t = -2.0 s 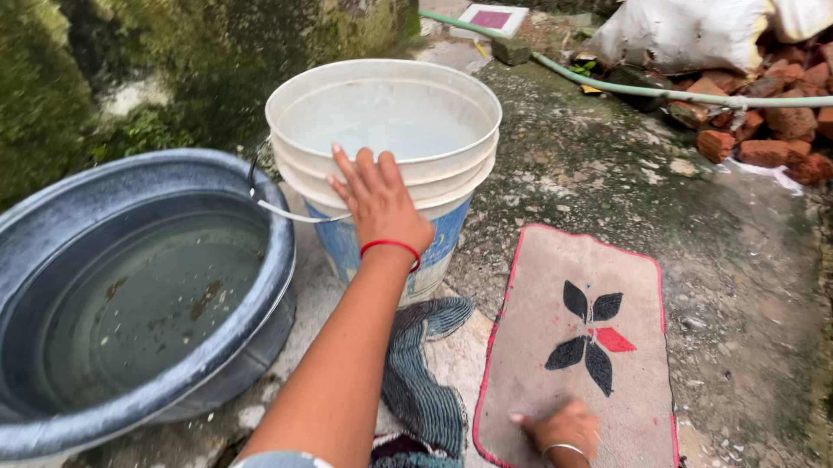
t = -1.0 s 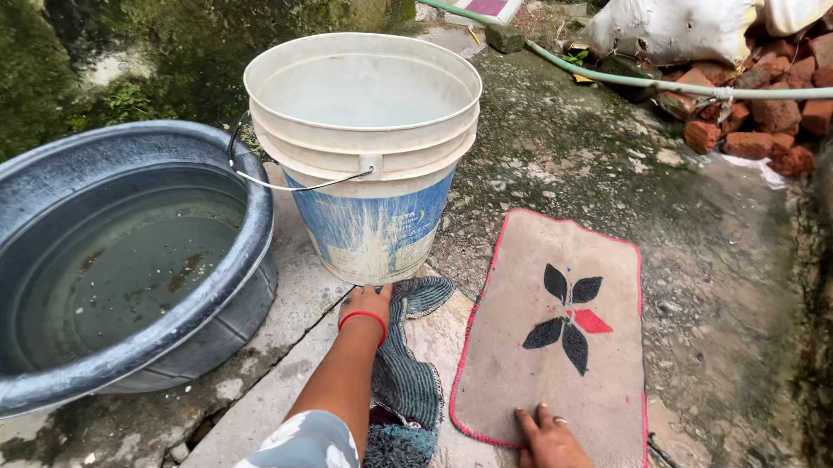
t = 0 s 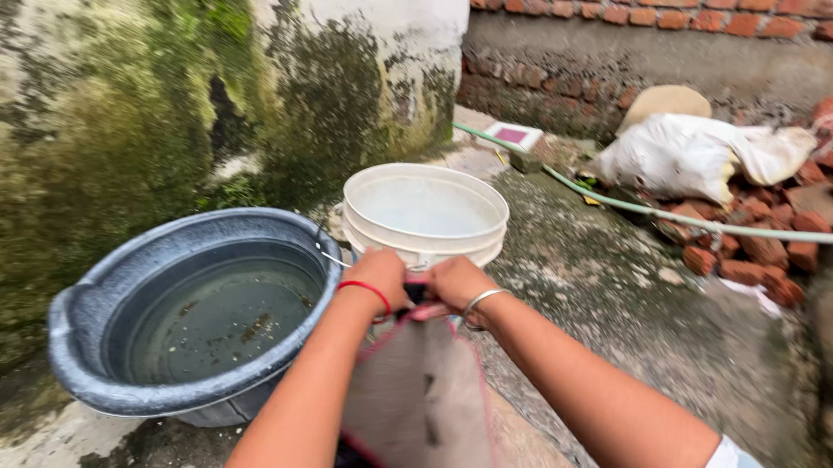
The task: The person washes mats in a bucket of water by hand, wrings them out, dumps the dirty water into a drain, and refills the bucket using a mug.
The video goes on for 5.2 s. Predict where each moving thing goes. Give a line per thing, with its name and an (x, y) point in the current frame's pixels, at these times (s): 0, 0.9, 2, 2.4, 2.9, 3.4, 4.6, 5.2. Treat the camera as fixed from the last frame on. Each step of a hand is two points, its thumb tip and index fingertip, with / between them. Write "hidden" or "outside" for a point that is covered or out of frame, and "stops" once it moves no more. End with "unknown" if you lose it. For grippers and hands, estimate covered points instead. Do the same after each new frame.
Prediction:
white plastic bucket with blue label: (426, 231) (478, 281) (576, 354) (640, 419) (627, 409) (643, 447) outside outside
beige mat with red trim and flower design: (419, 383) (369, 381) (369, 381) (369, 381) (369, 381) (369, 381) (369, 381) (409, 403)
left hand: (407, 311)/(396, 283) (429, 274)/(407, 265) (507, 327)/(485, 274) (544, 364)/(531, 330) (555, 407)/(512, 343) (550, 401)/(530, 345) (442, 309)/(425, 296) (352, 328)/(344, 318)
right hand: (425, 273)/(421, 287) (448, 290)/(469, 291) (598, 433)/(596, 428) (565, 458)/(576, 442) outside outside (487, 386)/(494, 358) (491, 387)/(495, 389)

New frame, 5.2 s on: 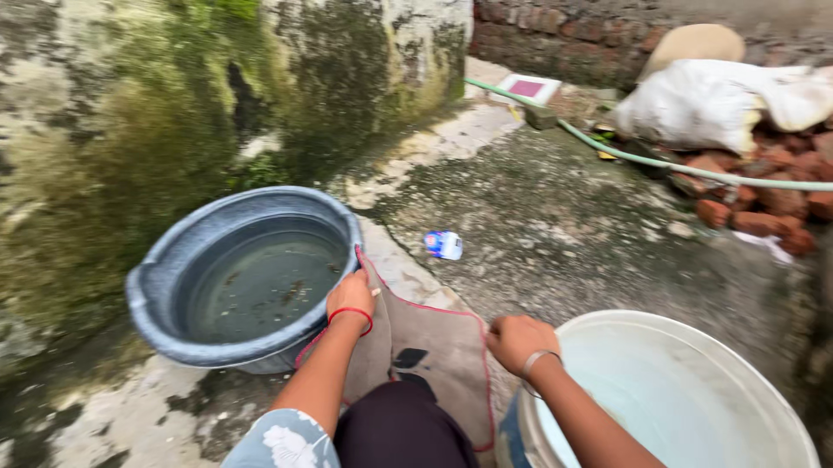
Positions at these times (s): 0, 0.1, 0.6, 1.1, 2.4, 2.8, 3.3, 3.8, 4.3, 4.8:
beige mat with red trim and flower design: (419, 351) (428, 356) (519, 284) (792, 184) (655, 447) (655, 420) (621, 434) (589, 400) (606, 412) (715, 391)
left hand: (371, 290)/(364, 282) (398, 287)/(392, 277) (553, 172)/(530, 162) outside (641, 439)/(618, 409) (614, 370)/(611, 355) (589, 400)/(579, 393) (579, 406)/(561, 393) (581, 388)/(564, 375) (660, 321)/(645, 292)
right hand: (492, 336)/(497, 337) (493, 337)/(495, 336) (495, 266)/(529, 215) outside (667, 436)/(668, 404) (678, 393)/(696, 372) (622, 436)/(624, 391) (573, 424)/(576, 407) (603, 418)/(609, 403) (792, 365)/(806, 341)

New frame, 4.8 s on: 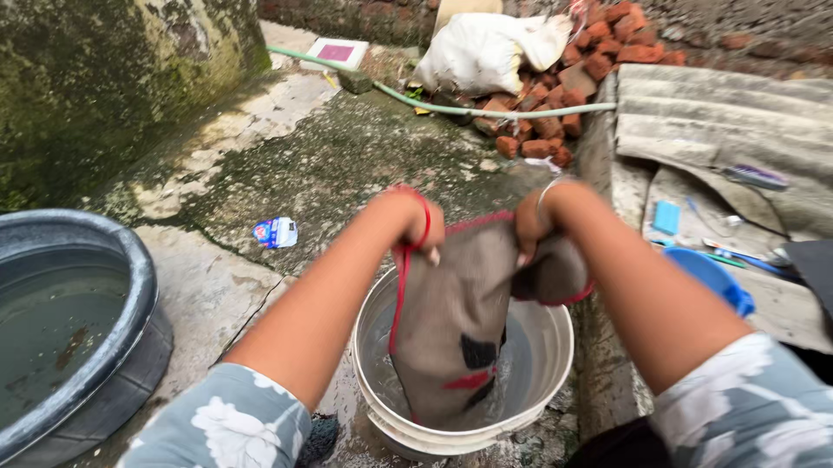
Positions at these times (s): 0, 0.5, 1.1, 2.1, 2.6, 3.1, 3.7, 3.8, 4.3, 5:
beige mat with red trim and flower design: (462, 312) (470, 343) (441, 334) (439, 376) (438, 413) (452, 366) (453, 400) (449, 398) (443, 366) (444, 391)
left hand: (431, 262)/(418, 239) (447, 292)/(416, 293) (424, 284)/(415, 284) (396, 317)/(405, 272) (385, 318)/(400, 267) (403, 290)/(403, 262) (381, 321)/(395, 273) (389, 331)/(396, 268) (383, 312)/(398, 267) (374, 310)/(395, 273)
right hand: (527, 267)/(537, 244) (518, 319)/(529, 299) (477, 275)/(477, 272) (445, 356)/(448, 321) (408, 388)/(399, 365) (436, 336)/(433, 324) (422, 395)/(418, 387) (418, 390)/(415, 381) (453, 364)/(432, 350) (423, 371)/(419, 373)

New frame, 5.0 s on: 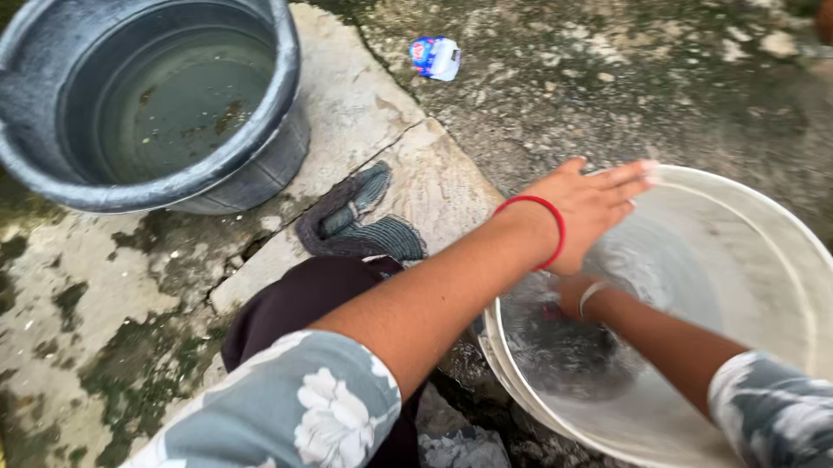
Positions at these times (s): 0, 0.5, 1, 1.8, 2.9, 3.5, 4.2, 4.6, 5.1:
beige mat with red trim and flower design: (573, 338) (597, 328) (559, 337) (577, 325) outside (603, 301) (550, 301) (566, 296) (596, 318)
left hand: (566, 249)/(618, 207) (570, 256)/(628, 210) (562, 249)/(615, 213) (564, 243)/(596, 221) (692, 240)/(699, 213) (616, 245)/(664, 206) (576, 238)/(650, 194) (572, 246)/(648, 198) (622, 271)/(640, 206)
right hand: (559, 307)/(551, 303) (624, 351)/(583, 295) (553, 340)/(540, 323) (555, 349)/(534, 306) outside (625, 275)/(587, 258) (549, 306)/(540, 298) (564, 295)/(555, 288) (614, 282)/(606, 270)

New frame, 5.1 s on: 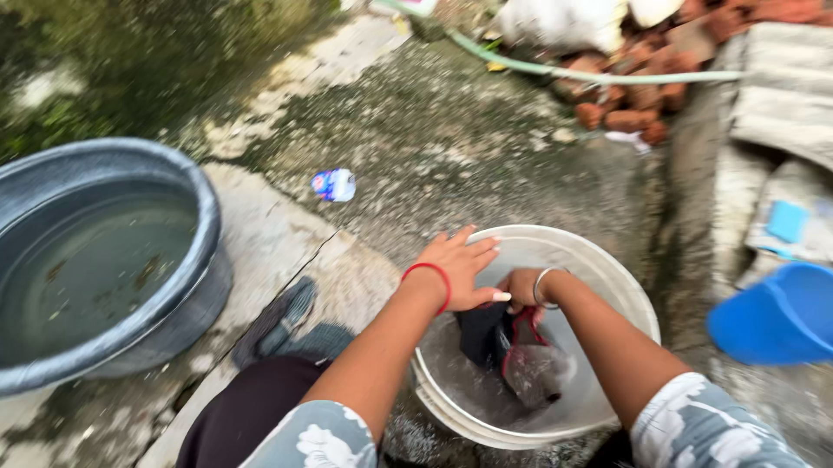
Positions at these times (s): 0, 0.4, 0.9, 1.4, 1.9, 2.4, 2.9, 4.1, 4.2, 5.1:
beige mat with red trim and flower design: (510, 348) (565, 301) (601, 282) (618, 259) (551, 267) (553, 292) (587, 258) (560, 254) (556, 254) (589, 220)
left hand: (495, 296)/(492, 248) (530, 328)/(491, 215) (565, 336)/(499, 234) (515, 293)/(520, 279) (498, 278)/(505, 276) (525, 221)/(516, 254) (563, 333)/(504, 202) (570, 217)/(561, 190) (566, 206)/(558, 186) (565, 319)/(559, 265)
right hand: (512, 314)/(505, 307) (569, 237)/(554, 232) (640, 182)/(641, 179) (674, 222)/(668, 213) (544, 296)/(538, 198) (524, 285)/(538, 237) (551, 250)/(551, 225) (507, 282)/(505, 236) (508, 275)/(504, 246) (543, 231)/(541, 228)

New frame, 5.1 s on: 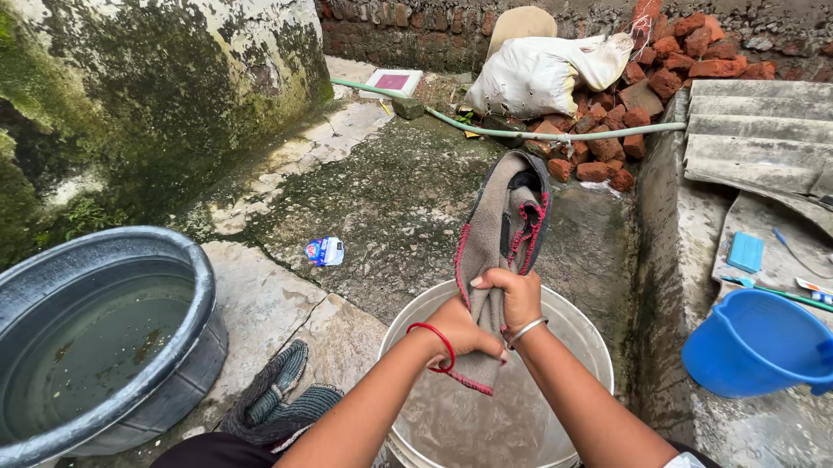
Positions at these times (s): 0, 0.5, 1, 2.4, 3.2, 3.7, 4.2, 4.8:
beige mat with red trim and flower design: (498, 266) (502, 261) (466, 238) (334, 300) stops
teal and dark grey striped mat: (280, 396) (280, 396) (280, 396) (285, 390) (262, 289) (543, 228) (492, 350) (514, 351)
left hand: (507, 357)/(504, 310) (492, 331)/(481, 308) (455, 323)/(445, 291) (259, 397)/(251, 396) (282, 255)/(272, 261) (487, 214)/(485, 190) (450, 294)/(485, 305) (490, 302)/(471, 313)
right hand: (486, 280)/(484, 278) (488, 283)/(485, 283) (449, 261)/(459, 252) (345, 331)/(366, 329) (332, 277)/(346, 270) (556, 156)/(540, 150) (493, 323)/(504, 303) (533, 312)/(526, 274)

